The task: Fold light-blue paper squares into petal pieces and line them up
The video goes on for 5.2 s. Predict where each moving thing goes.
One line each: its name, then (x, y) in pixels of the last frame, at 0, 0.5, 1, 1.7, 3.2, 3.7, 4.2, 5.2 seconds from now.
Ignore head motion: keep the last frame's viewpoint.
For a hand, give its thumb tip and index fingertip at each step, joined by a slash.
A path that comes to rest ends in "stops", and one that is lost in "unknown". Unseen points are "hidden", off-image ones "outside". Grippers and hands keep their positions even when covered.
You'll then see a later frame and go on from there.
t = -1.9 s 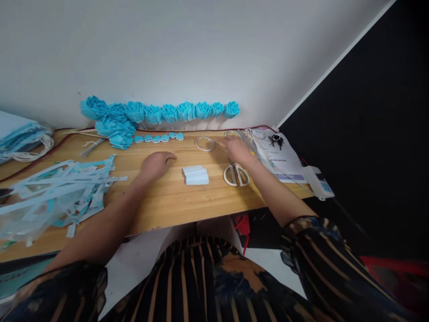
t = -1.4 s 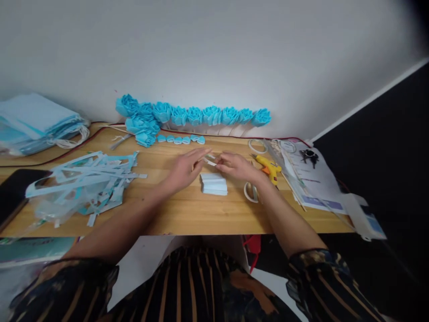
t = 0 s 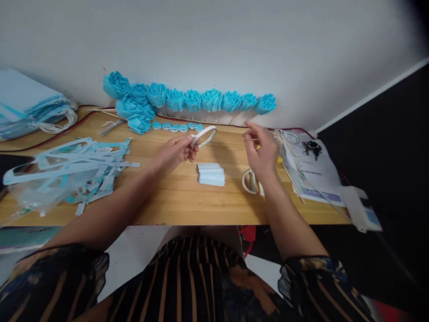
thin white tape roll: (204, 137) (198, 131) (200, 134) (203, 133) (211, 136) (212, 139) (212, 140) (198, 130)
white-handled scissors: (253, 177) (253, 175) (249, 164) (215, 160) (215, 155) (217, 155) stops
left hand: (196, 136)/(198, 146) (191, 133)/(197, 140) (194, 134)/(198, 143) (196, 138)/(200, 145) (199, 142)/(204, 145) (203, 146)/(205, 150) (206, 150)/(204, 154) (190, 130)/(193, 142)
right hand: (246, 137)/(242, 125) (247, 175)/(257, 170) (253, 167)/(239, 152) (229, 161)/(207, 171) (228, 160)/(202, 159) (227, 157)/(203, 157) (220, 158)/(201, 158) (225, 161)/(208, 160)

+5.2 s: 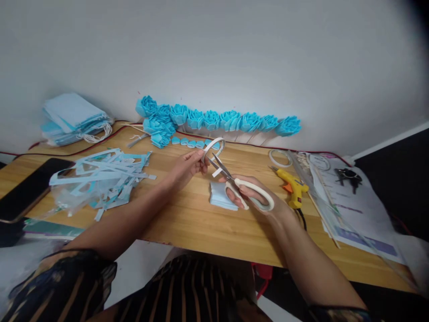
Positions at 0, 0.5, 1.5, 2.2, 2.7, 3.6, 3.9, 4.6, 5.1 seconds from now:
thin white tape roll: (213, 149) (216, 151) (223, 159) (227, 159) (218, 154) (224, 159) stops
white-handled scissors: (233, 181) (233, 181) (233, 182) (234, 182) (229, 189) (233, 185) stops
left hand: (205, 150)/(208, 161) (207, 155)/(211, 165) (215, 169)/(213, 175) (217, 167)/(218, 173) (210, 156)/(210, 165) (212, 165)/(214, 173) (212, 165)/(214, 173) (215, 164)/(214, 174) (216, 164)/(214, 172)
right hand: (239, 187)/(221, 181) (239, 186)/(220, 181) (238, 188)/(220, 183) (237, 185)/(219, 183) (233, 202)/(215, 190) (240, 192)/(223, 188) (237, 189)/(222, 187) (237, 184)/(221, 184) (229, 189)/(216, 187)

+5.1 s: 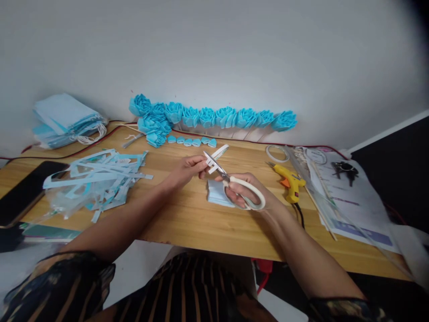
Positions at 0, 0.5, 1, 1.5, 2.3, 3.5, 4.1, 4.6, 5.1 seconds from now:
thin white tape roll: (217, 155) (216, 155) (209, 149) (212, 149) (217, 154) (220, 158) (221, 158) (221, 158) (226, 155)
left hand: (211, 161)/(210, 170) (206, 155)/(206, 167) (199, 145)/(204, 162) (201, 154)/(207, 165) (205, 163)/(210, 170) (209, 168)/(213, 171) (210, 170)/(214, 171) (210, 169)/(213, 172) (209, 164)/(212, 173)
right hand: (225, 186)/(213, 184) (248, 188)/(219, 185) (240, 188)/(214, 191) (237, 186)/(214, 189) (238, 187)/(214, 189) (236, 189)/(210, 188) (236, 186)/(210, 185) (237, 182)/(213, 185) (243, 177)/(220, 184)

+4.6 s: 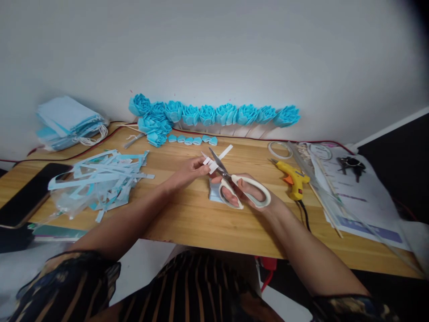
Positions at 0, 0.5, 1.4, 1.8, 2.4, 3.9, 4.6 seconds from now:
thin white tape roll: (222, 156) (225, 154) (218, 153) (237, 154) (260, 168) (254, 165) (254, 165)
white-handled scissors: (229, 179) (243, 176) (247, 177) (380, 128) (333, 215) (254, 199) (254, 199)
light-blue paper square: (220, 191) (220, 191) (220, 191) (220, 191) (220, 191) (220, 187) (225, 166)
left hand: (211, 168)/(214, 170) (210, 162)/(213, 171) (209, 161)/(208, 169) (229, 164)/(226, 168) (245, 169)/(252, 161) (217, 168)/(216, 176) (219, 159)/(224, 175)
right hand: (238, 180)/(215, 183) (244, 175)/(221, 182) (240, 182)/(217, 178) (386, 126)/(319, 125) (319, 208)/(291, 213) (222, 192)/(221, 189) (228, 164)/(225, 167)

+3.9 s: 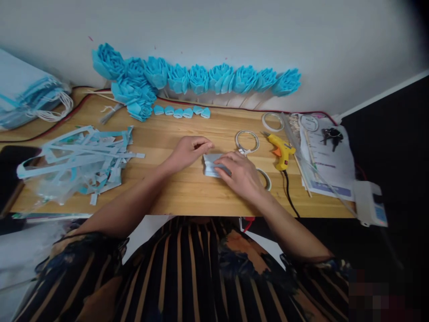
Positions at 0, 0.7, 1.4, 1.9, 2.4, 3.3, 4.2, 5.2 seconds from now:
light-blue paper square: (214, 163) (220, 142) (211, 134) (212, 138) (211, 138) (212, 139) stops
left hand: (212, 145)/(210, 152) (215, 136)/(219, 151) (211, 138)/(214, 138) (214, 142)/(215, 143) (216, 145)/(213, 134) (213, 142)/(211, 141) (212, 143)/(206, 149) (215, 142)/(209, 149)
right hand: (217, 168)/(215, 165) (224, 140)/(220, 143) (225, 143)/(220, 137) (222, 142)/(221, 142) (222, 142)/(222, 142) (221, 143)/(218, 130) (220, 143)/(218, 132) (214, 149)/(213, 141)

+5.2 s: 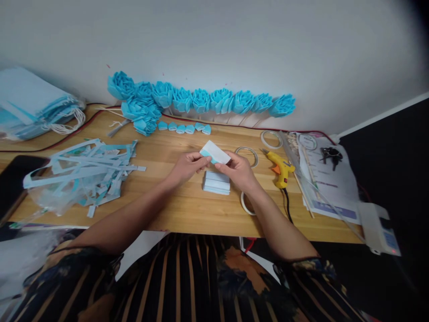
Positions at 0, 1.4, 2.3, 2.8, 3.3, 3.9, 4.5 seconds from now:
light-blue paper square: (214, 154) (208, 150) (214, 154) (215, 154) (216, 154) (216, 164) (213, 165)
right hand: (213, 165)/(212, 157) (224, 162)/(214, 156) (219, 159)/(221, 158) (216, 162)/(214, 148) (215, 164)/(215, 150) (220, 158)/(218, 155) (218, 161)/(218, 161)

